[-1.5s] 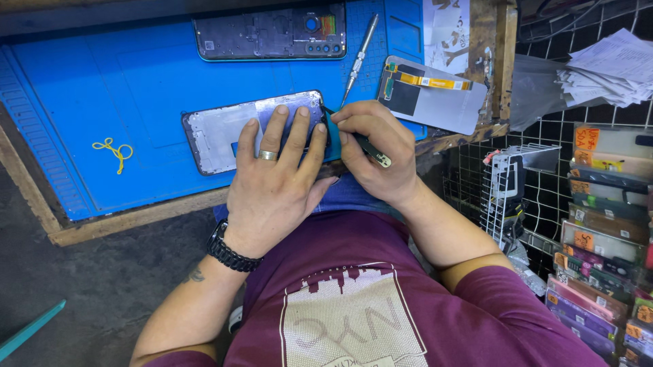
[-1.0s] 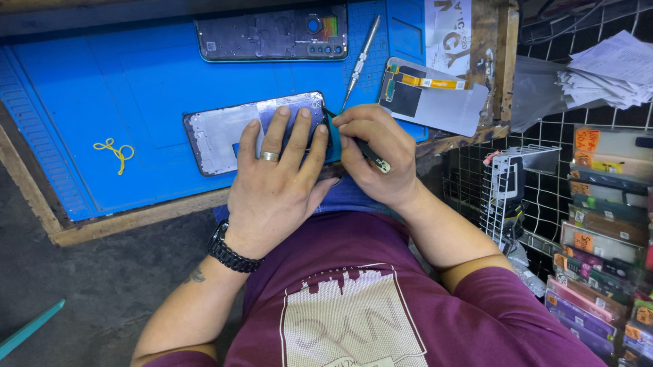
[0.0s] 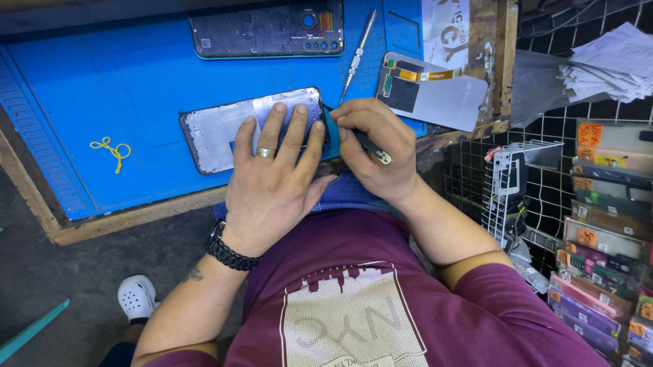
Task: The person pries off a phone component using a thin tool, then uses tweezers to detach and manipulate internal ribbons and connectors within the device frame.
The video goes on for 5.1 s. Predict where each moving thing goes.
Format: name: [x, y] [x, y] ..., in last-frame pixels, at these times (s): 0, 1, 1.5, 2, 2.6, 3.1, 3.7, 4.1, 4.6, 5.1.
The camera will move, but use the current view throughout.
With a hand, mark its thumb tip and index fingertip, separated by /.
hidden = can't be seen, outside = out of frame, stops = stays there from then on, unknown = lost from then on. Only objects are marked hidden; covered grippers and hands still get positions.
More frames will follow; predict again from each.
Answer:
black tweezers: [363, 140] [363, 139] [367, 135] [369, 114] [371, 112] [374, 115] [368, 117] stops
right hand: [342, 128]/[342, 120] [343, 127]/[343, 119] [346, 123]/[344, 117] [349, 109]/[345, 101] [352, 109]/[346, 101] [353, 110]/[350, 103] [348, 112]/[344, 104] stops

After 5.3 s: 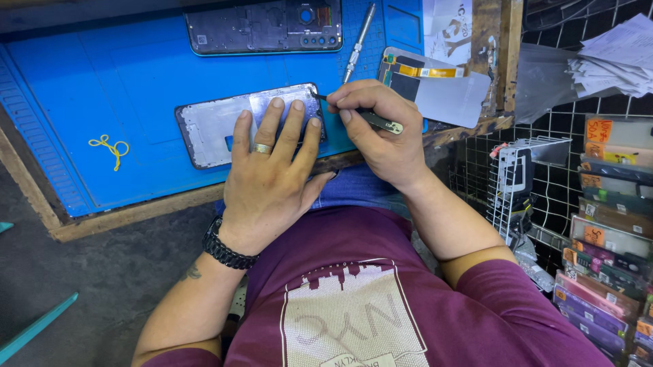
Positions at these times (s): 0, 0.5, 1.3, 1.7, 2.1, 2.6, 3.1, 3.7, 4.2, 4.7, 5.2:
black tweezers: [363, 114] [366, 110] [356, 112] [302, 155] [296, 189] [291, 123] [284, 97] [288, 96] [289, 93] stops
phone frame with silver plate: [249, 125] [248, 124] [245, 140] [246, 191] [248, 214] [252, 154] [249, 123] [249, 125] stops
left hand: [326, 177]/[316, 123] [325, 176]/[315, 121] [323, 192]/[309, 136] [319, 237]/[303, 192] [319, 265]/[306, 218] [243, 187]/[207, 155] [235, 162]/[203, 141] [236, 163]/[204, 143] stops
right hand: [344, 110]/[339, 103] [343, 111]/[343, 97] [332, 113]/[341, 98] [283, 159]/[280, 146] [284, 194]/[281, 183] [276, 129]/[275, 116] [271, 102]/[265, 87] [272, 101]/[270, 86] [276, 98]/[270, 83] stops

